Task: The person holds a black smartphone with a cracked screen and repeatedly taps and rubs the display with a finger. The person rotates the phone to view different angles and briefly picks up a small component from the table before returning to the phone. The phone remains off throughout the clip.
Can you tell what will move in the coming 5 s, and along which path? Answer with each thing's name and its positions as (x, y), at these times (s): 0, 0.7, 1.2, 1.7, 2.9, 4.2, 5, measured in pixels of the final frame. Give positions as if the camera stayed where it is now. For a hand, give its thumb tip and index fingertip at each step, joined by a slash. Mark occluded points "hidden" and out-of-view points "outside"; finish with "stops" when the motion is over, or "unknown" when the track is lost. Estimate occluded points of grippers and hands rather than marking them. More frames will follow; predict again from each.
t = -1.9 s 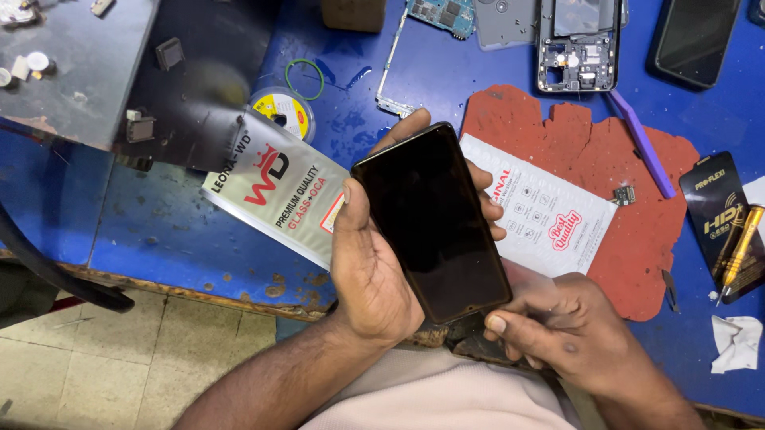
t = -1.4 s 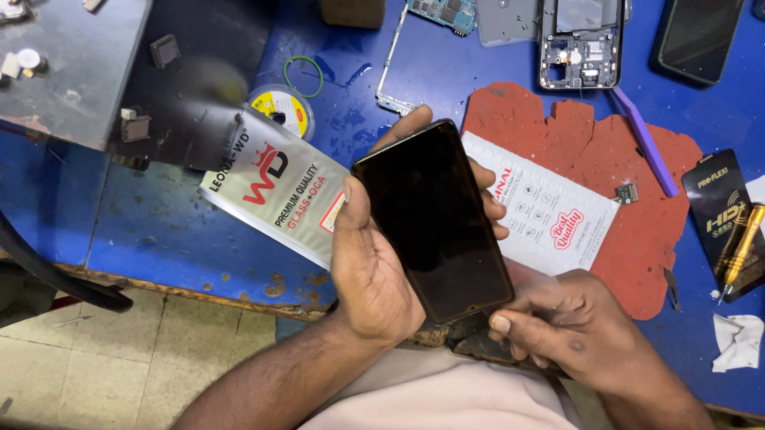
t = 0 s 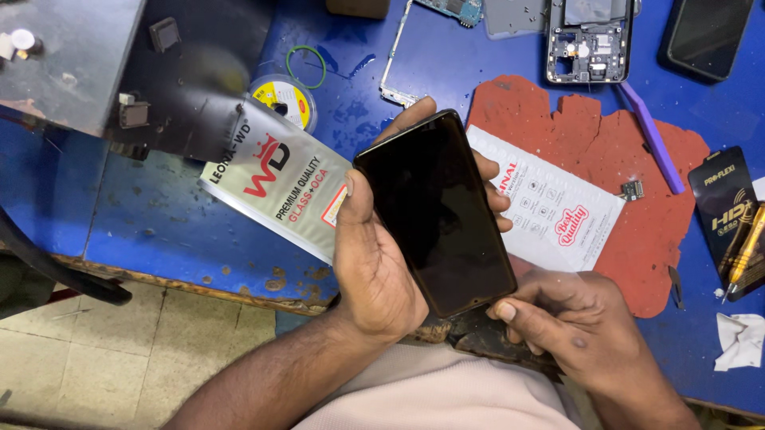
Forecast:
left hand: (342, 174)/(426, 128) (342, 170)/(424, 126) (336, 171)/(420, 125) (335, 172)/(420, 127) (325, 177)/(410, 129) (324, 179)/(404, 129) (327, 172)/(411, 128)
right hand: (512, 310)/(504, 312) (514, 310)/(501, 311) (510, 312)/(499, 313) (506, 311)/(496, 315) (509, 313)/(498, 316) (500, 306)/(487, 306) (511, 317)/(500, 316)

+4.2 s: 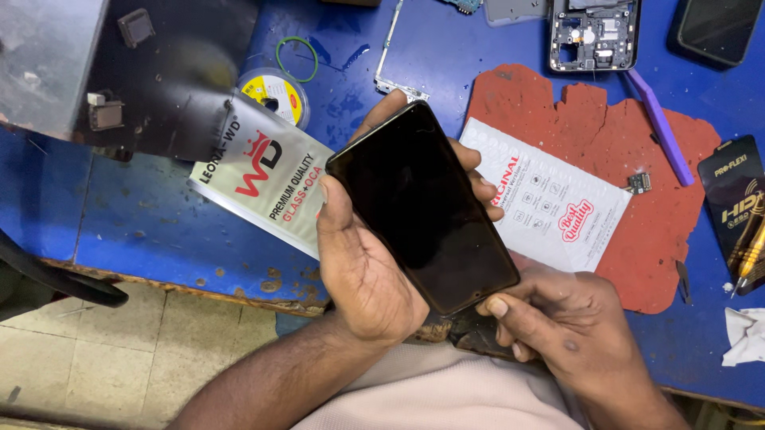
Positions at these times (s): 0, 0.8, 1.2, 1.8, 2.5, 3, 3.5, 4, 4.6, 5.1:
black smartphone: (423, 208) (425, 206) (434, 214) (438, 216) (439, 214) (441, 217) (442, 216) (438, 216) (439, 215) (436, 209)
left hand: (316, 181)/(400, 125) (319, 174)/(408, 124) (337, 172)/(418, 122) (348, 165)/(431, 124) (350, 160)/(435, 119) (351, 164)/(436, 123) (353, 163)/(437, 125) (349, 163)/(433, 113) (352, 164)/(437, 116) (343, 168)/(422, 123)
right hand: (503, 305)/(490, 305) (514, 317)/(503, 315) (510, 324)/(512, 330) (521, 312)/(514, 236) (520, 309)/(511, 234) (513, 313)/(508, 236) (511, 316)/(506, 234) (507, 320)/(504, 237) (504, 317)/(504, 235) (499, 308)/(499, 224)

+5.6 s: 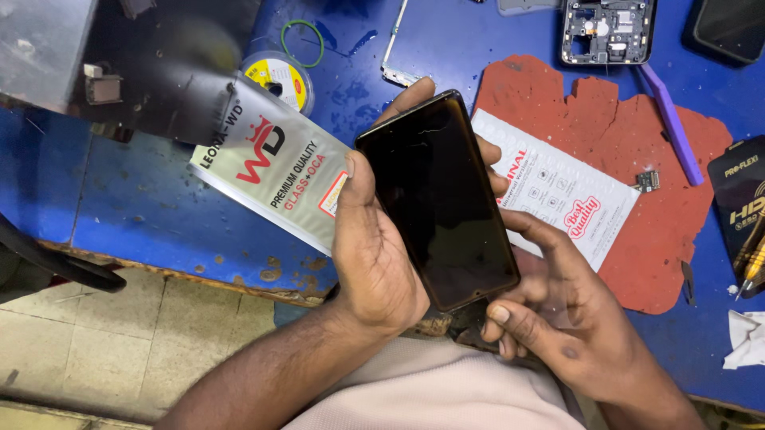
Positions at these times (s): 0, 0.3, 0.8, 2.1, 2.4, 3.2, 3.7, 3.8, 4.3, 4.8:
black smartphone: (438, 201) (439, 203) (434, 199) (448, 208) (445, 206) (448, 210) (447, 203) (447, 201) (464, 231) (479, 234)
thin clear plastic sheet: (528, 281) (529, 283) (528, 284) (531, 287) (531, 287) (532, 289) (548, 281) (563, 267) (600, 298) (585, 309)
left hand: (339, 157)/(424, 108) (344, 158)/(428, 109) (337, 156)/(421, 103) (360, 149)/(446, 116) (356, 148)/(443, 112) (360, 153)/(444, 111) (351, 148)/(443, 111) (346, 149)/(437, 101) (335, 179)/(446, 93) (347, 181)/(454, 87)
right hand: (497, 309)/(499, 221) (496, 310)/(501, 221) (498, 311)/(501, 224) (517, 309)/(512, 228) (515, 322)/(513, 225) (512, 328)/(519, 217) (561, 284)/(566, 267) (583, 275)/(594, 270) (639, 304)/(661, 312) (609, 306)/(611, 307)

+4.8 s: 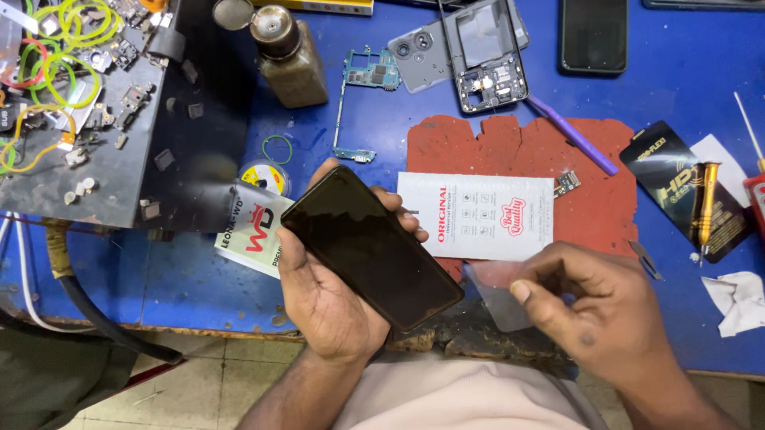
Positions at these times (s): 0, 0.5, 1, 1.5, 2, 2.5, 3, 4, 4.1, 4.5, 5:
black smartphone: (372, 247) (371, 249) (373, 249) (394, 254) (387, 249) (383, 252) (383, 248) (375, 248) (375, 248) (381, 248) (381, 247)
thin clear plastic sheet: (504, 294) (491, 301) (486, 299) (479, 307) (483, 294) (481, 301) (480, 297) (502, 304) (501, 301) stops
left hand: (274, 230)/(333, 166) (276, 236)/(336, 169) (277, 238)/(342, 174) (307, 232)/(376, 173) (307, 223)/(374, 176) (311, 223)/(382, 180) (314, 220)/(379, 179) (300, 222)/(368, 184) (301, 222)/(369, 180) stops
right hand: (519, 287)/(524, 289) (508, 297)/(519, 301) (502, 301)/(510, 298) (467, 300)/(455, 233) (477, 315)/(473, 238) (469, 323)/(454, 246) (464, 319)/(452, 252) (487, 332)/(490, 347) (487, 327)/(487, 343) (484, 328)/(483, 347) (482, 326)/(479, 344)

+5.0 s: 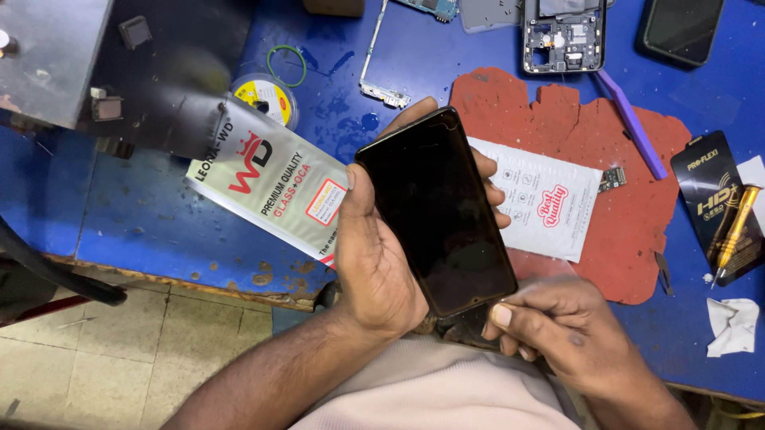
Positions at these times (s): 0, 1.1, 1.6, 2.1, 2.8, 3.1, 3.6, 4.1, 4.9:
left hand: (343, 165)/(430, 126) (352, 156)/(443, 118) (358, 160)/(442, 120) (359, 160)/(442, 123) (360, 163)/(443, 126) (359, 161)/(442, 122) (359, 161)/(441, 127) (343, 163)/(427, 123) (344, 165)/(420, 128)
right hand: (503, 315)/(494, 332) (512, 306)/(507, 242) (512, 308)/(507, 241) (510, 311)/(503, 240) (500, 309)/(492, 243) (503, 318)/(485, 249) (498, 320)/(480, 252) (522, 320)/(509, 257) (498, 304)/(498, 242)

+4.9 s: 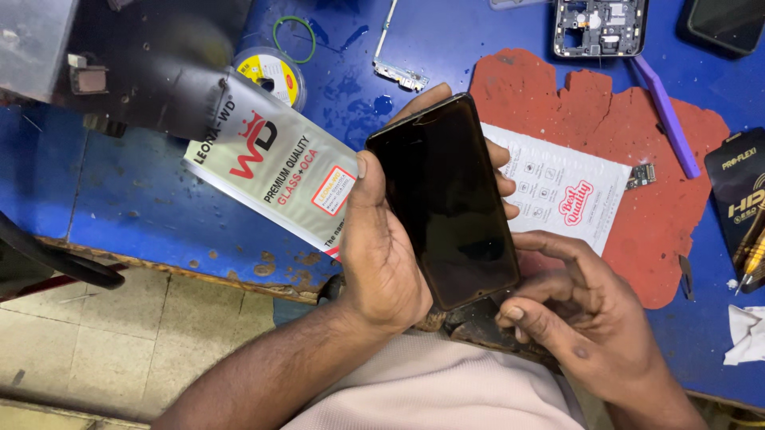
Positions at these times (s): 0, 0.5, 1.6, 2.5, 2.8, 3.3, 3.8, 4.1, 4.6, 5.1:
black smartphone: (443, 202) (449, 204) (328, 202) (326, 171) (336, 197) (508, 252) (537, 268) (549, 280) (540, 285) (550, 290)
thin clear plastic sheet: (531, 284) (530, 286) outside outside outside (735, 165) (733, 187) (695, 188) (658, 204) (607, 210)
left hand: (358, 154)/(441, 114) (362, 152)/(446, 118) (145, 224)/(265, 32) (228, 295)/(239, 48) (266, 337)/(214, 110) (418, 344)/(400, 232) (441, 361)/(434, 257) (447, 371)/(465, 252) (440, 370)/(464, 218) (454, 369)/(487, 214)
right hand: (513, 306)/(516, 240) (516, 307)/(516, 243) outside outside outside outside outside (736, 200)/(717, 153) (723, 217)/(702, 182) (660, 237)/(640, 196)

